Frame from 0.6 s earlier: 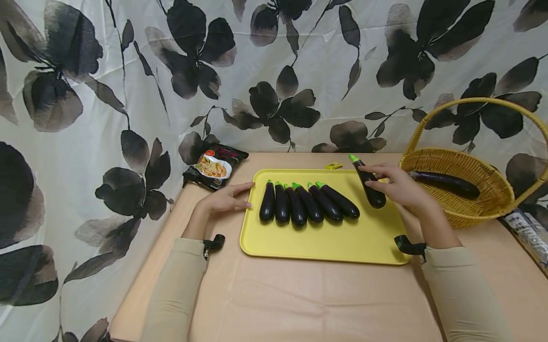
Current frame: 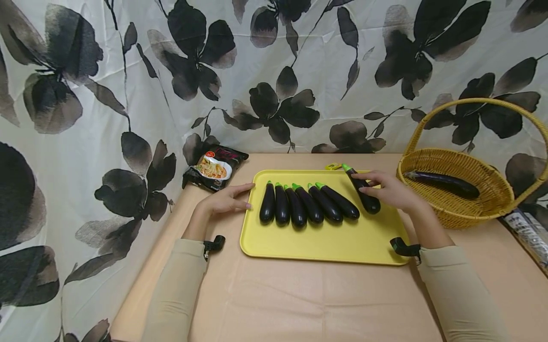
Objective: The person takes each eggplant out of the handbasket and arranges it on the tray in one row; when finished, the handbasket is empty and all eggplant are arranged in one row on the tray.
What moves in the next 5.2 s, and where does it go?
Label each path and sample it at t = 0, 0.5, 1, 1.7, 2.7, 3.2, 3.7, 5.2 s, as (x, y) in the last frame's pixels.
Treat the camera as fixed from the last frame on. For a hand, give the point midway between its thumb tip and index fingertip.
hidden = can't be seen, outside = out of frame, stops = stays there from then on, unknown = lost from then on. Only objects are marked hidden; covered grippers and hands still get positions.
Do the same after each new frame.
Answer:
dark eggplant with green stem: (363, 190) (357, 198) stops
right hand: (356, 182) (350, 189) (349, 194) (346, 194) (373, 167) (397, 161) (419, 168) (432, 174)

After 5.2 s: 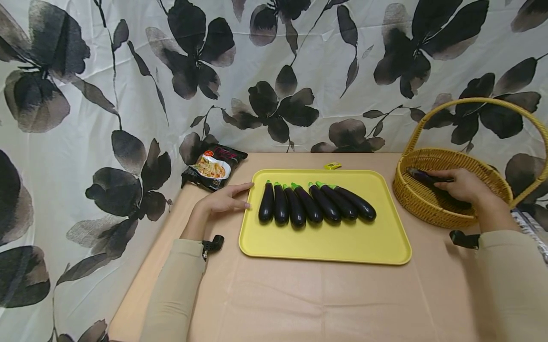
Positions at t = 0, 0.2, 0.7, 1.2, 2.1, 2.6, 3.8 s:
long eggplant with purple stem: (439, 188) (440, 187) (442, 173) (434, 170) (398, 174) (385, 180) (373, 194)
right hand: (433, 177) (433, 176) (440, 157) (431, 155) (392, 162) (377, 170) (361, 186)

